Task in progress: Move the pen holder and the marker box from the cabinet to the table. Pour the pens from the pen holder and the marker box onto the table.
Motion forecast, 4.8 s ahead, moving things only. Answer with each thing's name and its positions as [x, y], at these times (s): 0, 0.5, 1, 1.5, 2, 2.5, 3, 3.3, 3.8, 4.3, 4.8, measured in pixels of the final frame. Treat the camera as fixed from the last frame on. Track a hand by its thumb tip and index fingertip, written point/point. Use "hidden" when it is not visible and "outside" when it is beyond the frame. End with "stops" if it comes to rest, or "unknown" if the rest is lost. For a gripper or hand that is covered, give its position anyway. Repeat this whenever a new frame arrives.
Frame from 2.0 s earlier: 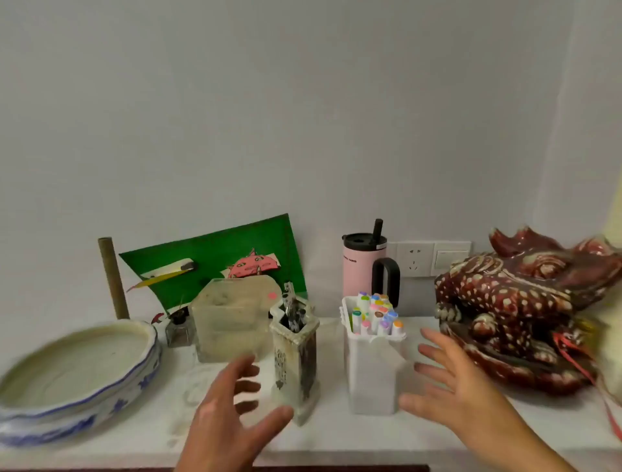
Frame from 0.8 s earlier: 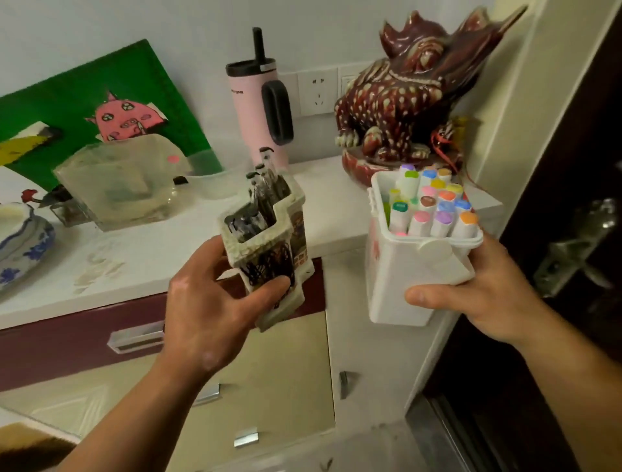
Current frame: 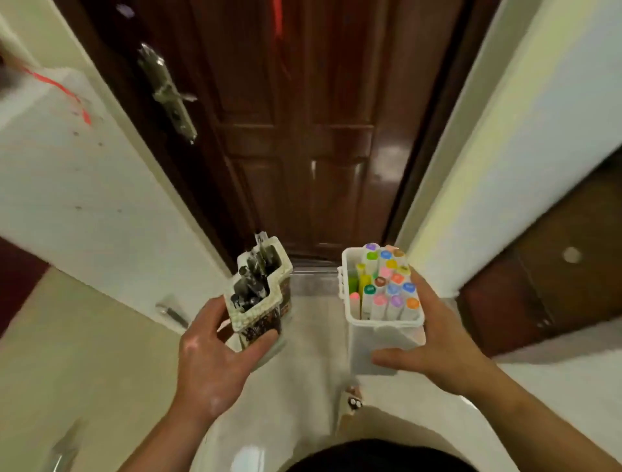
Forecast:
gray-green ceramic pen holder: [260, 300] outside outside outside outside outside outside outside outside outside outside
white plastic marker box: [381, 321] outside outside outside outside outside outside outside outside stops
bunch of black pens: [255, 272] outside outside outside outside outside outside outside outside outside outside
bunch of white color markers: [384, 284] outside outside outside outside outside outside outside outside outside outside
left hand: [276, 342]/[257, 305] outside outside outside outside outside outside outside outside outside outside
right hand: [368, 352]/[386, 260] outside outside outside outside outside outside outside outside outside outside

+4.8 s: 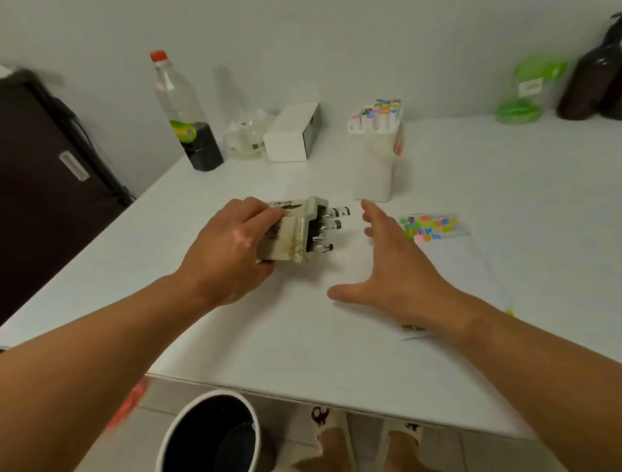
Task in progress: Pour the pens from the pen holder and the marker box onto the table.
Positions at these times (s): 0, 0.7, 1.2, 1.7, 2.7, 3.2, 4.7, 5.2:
gray-green ceramic pen holder: [287, 232] [287, 203] [234, 183] [231, 167] [246, 157] stops
white plastic marker box: [375, 158] [375, 158] [375, 158] [375, 158] [375, 158] [382, 160] [268, 254] [261, 249]
bunch of black pens: [326, 227] [317, 231] [298, 229] [302, 222] [338, 223] stops
bunch of white color markers: [376, 115] [376, 115] [376, 115] [376, 115] [376, 115] [385, 116] [296, 266] [287, 266]
paper with colored patches: [455, 265] [455, 265] [455, 265] [455, 265] [422, 281] [420, 279] [429, 243] [429, 243]
left hand: [276, 261]/[279, 212] [272, 217]/[288, 195] [216, 196]/[234, 178] [245, 175]/[219, 162] [368, 166]/[341, 131] [388, 177]/[379, 134] [255, 296]/[301, 210] [250, 298]/[287, 204]
right hand: [325, 295]/[359, 202] [293, 258]/[328, 203] [319, 240]/[329, 233] [304, 245]/[313, 225] [376, 239]/[382, 206] [419, 227]/[416, 231] [273, 312]/[310, 216] [264, 286]/[294, 227]

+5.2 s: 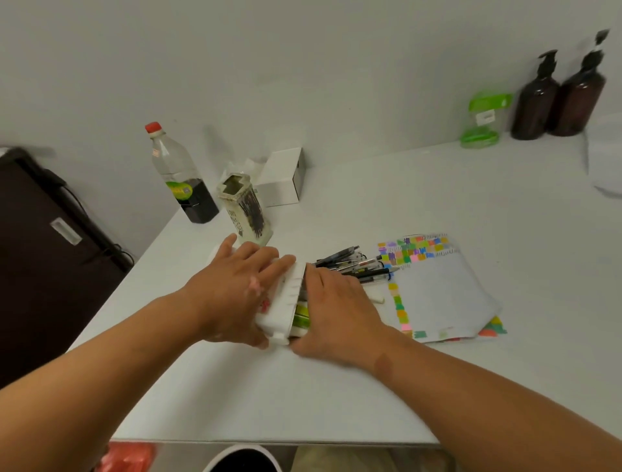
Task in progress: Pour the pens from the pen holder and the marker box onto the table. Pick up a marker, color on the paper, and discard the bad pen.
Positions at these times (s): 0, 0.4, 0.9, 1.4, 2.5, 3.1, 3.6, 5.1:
white plastic marker box: [277, 300] [272, 299] [245, 295] [180, 285] [222, 252] [217, 243] [218, 242] [213, 243]
bunch of white color markers: [304, 313] [325, 308] [313, 302] [291, 279] [287, 265] [287, 255] [288, 259] [320, 236]
paper with colored patches: [437, 289] [437, 289] [437, 289] [437, 289] [437, 289] [437, 289] [437, 289] [461, 270]
left hand: [272, 349]/[295, 254] [265, 345]/[284, 254] [245, 338]/[259, 252] [201, 309]/[183, 242] [228, 258]/[212, 232] [224, 247]/[205, 218] [229, 266]/[190, 236] [346, 261]/[342, 235]
right hand: [284, 334]/[302, 273] [288, 341]/[304, 282] [285, 333]/[291, 275] [298, 298]/[300, 252] [292, 287]/[287, 240] [287, 279]/[278, 235] [289, 284]/[279, 232] [429, 305]/[421, 283]

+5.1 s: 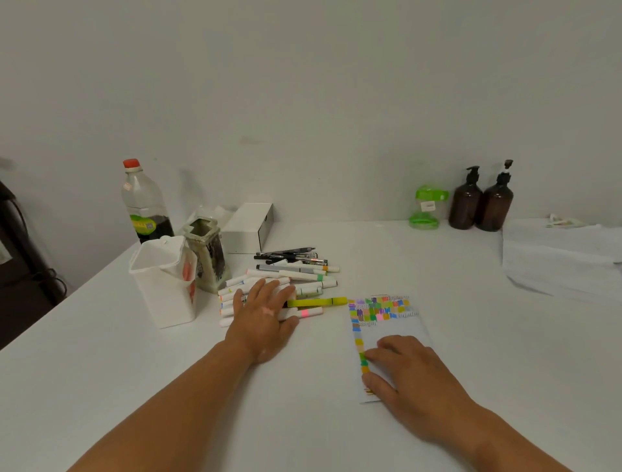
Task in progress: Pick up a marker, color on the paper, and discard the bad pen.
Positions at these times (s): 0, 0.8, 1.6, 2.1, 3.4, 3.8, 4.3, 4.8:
paper with colored patches: [391, 336] [383, 365] [388, 361] stops
white marker with bright pink band: [287, 315] [294, 313] [366, 300] [388, 311] [399, 315] stops
left hand: [296, 317]/[295, 290] [291, 314]/[295, 305] [349, 306]/[355, 296] [372, 312]/[375, 320] [385, 363]/[364, 320] stops
right hand: [365, 368]/[361, 346] [375, 375]/[374, 361] [381, 306]/[379, 293] [372, 312]/[377, 312] [376, 329]/[378, 329] [376, 331]/[378, 332] [379, 327]/[381, 329] [379, 326]/[383, 330]

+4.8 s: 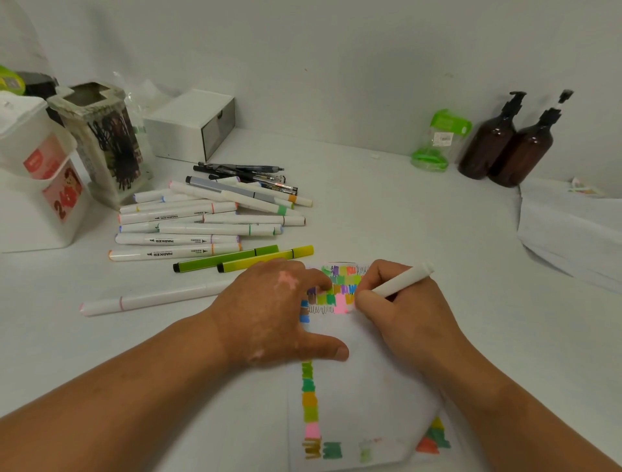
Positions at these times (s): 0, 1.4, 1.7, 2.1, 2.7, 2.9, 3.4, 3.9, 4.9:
white marker with bright pink band: [394, 285] [389, 278] [386, 276] [360, 302] [446, 266] [446, 277] [452, 280] stops
white marker with pale pink ends: [157, 297] [157, 297] [157, 297] [157, 297] [157, 297] [174, 281] [218, 238] [338, 251] [382, 252]
left hand: [356, 355]/[337, 278] [337, 291]/[336, 279] [333, 286]/[334, 281] [335, 285]/[343, 269] [314, 279]/[314, 284] [233, 278]/[226, 273] [230, 240]/[235, 244] [321, 213]/[326, 204] [357, 268]/[351, 261]
right hand: [356, 295]/[361, 302] [372, 278]/[369, 280] [367, 277]/[366, 276] [366, 319]/[362, 306] [439, 255]/[448, 269] [452, 252]/[452, 269] [343, 342]/[345, 325] [326, 288]/[333, 273] [351, 250]/[357, 262]

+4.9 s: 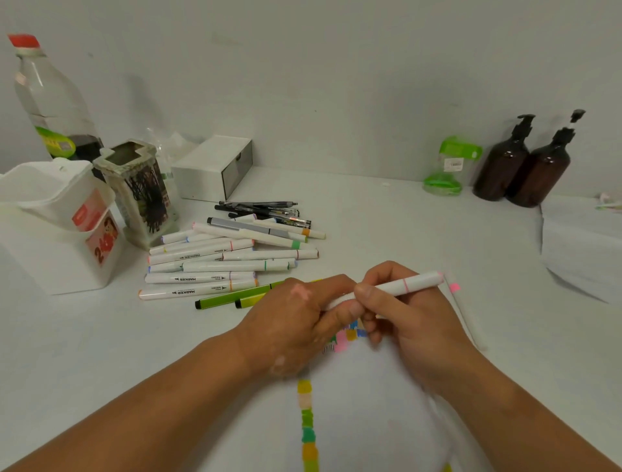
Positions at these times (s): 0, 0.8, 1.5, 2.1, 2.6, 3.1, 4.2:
white marker with pale pink ends: [387, 290] [399, 299] [401, 299] [395, 304] [433, 278] [430, 273] [393, 280]
left hand: [365, 304]/[361, 295] [354, 360]/[342, 296] [355, 360]/[342, 297] [356, 361]/[342, 298] [305, 291]/[326, 286] [330, 296]/[329, 280] [339, 286]/[351, 284]
right hand: [358, 286]/[366, 297] [355, 313]/[357, 311] [361, 314]/[364, 313] [355, 319]/[357, 319] [386, 282]/[393, 289] [389, 277]/[395, 277] [363, 284]/[367, 275]

